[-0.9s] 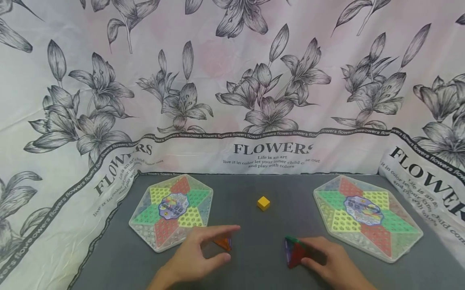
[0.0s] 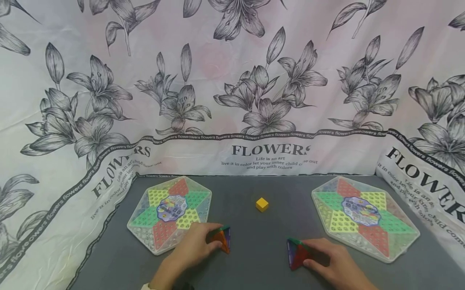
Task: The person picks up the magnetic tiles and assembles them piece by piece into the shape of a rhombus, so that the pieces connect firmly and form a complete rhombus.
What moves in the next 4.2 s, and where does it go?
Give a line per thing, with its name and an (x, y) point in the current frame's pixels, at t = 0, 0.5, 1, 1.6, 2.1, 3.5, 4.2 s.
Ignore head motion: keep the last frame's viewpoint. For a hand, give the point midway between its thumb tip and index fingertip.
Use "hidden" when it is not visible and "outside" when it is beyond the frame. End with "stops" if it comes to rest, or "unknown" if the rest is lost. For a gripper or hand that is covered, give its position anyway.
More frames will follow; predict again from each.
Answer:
orange-faced magnetic tile pyramid: (223, 238) (232, 241) (251, 250) (257, 252) (258, 253) (259, 251) (256, 245)
red-faced magnetic tile pyramid: (296, 254) (290, 253) (275, 253) (272, 253) (270, 253) (270, 252) (266, 245)
left hand: (229, 235) (237, 238) (257, 245) (256, 249) (255, 250) (257, 249) (256, 242)
right hand: (303, 251) (298, 251) (282, 249) (278, 248) (277, 246) (277, 242) (274, 237)

